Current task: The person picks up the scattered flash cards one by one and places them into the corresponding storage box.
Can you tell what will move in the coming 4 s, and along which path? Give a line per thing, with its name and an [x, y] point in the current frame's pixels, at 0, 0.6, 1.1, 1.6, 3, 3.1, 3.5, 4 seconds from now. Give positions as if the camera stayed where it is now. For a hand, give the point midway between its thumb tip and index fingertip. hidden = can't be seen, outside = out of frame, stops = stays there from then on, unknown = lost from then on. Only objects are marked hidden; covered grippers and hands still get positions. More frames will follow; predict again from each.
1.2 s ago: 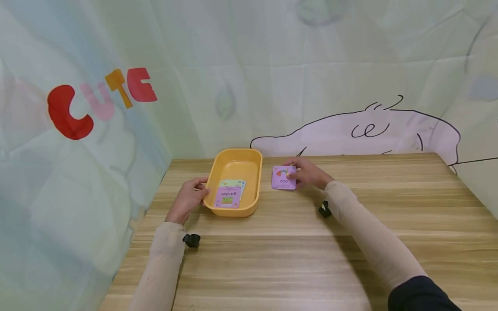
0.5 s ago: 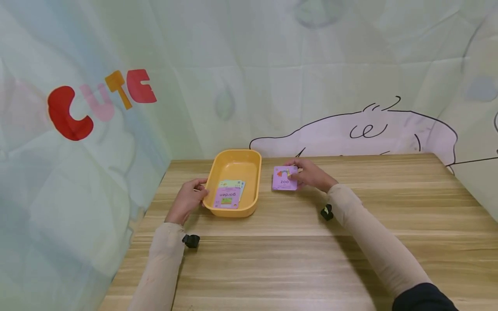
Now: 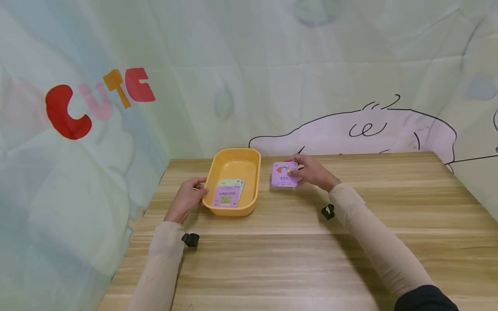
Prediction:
purple zoo flash card: [285, 174] [284, 171] [283, 166] [278, 167] [259, 169] [257, 170] [251, 172] [246, 173]
right hand: [276, 168] [277, 165] [277, 160] [271, 160] [252, 163] [250, 163] [245, 166] [239, 167]

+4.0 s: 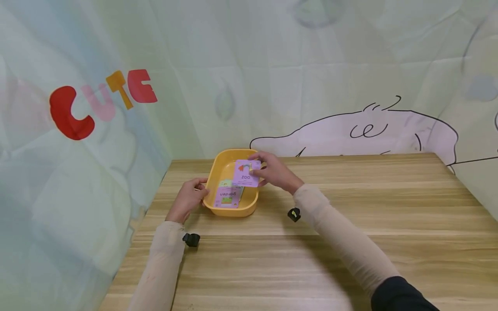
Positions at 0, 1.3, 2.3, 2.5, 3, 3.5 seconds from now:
purple zoo flash card: [247, 174] [239, 178] [237, 176] [237, 178] [239, 180] [232, 187]
right hand: [240, 167] [233, 173] stops

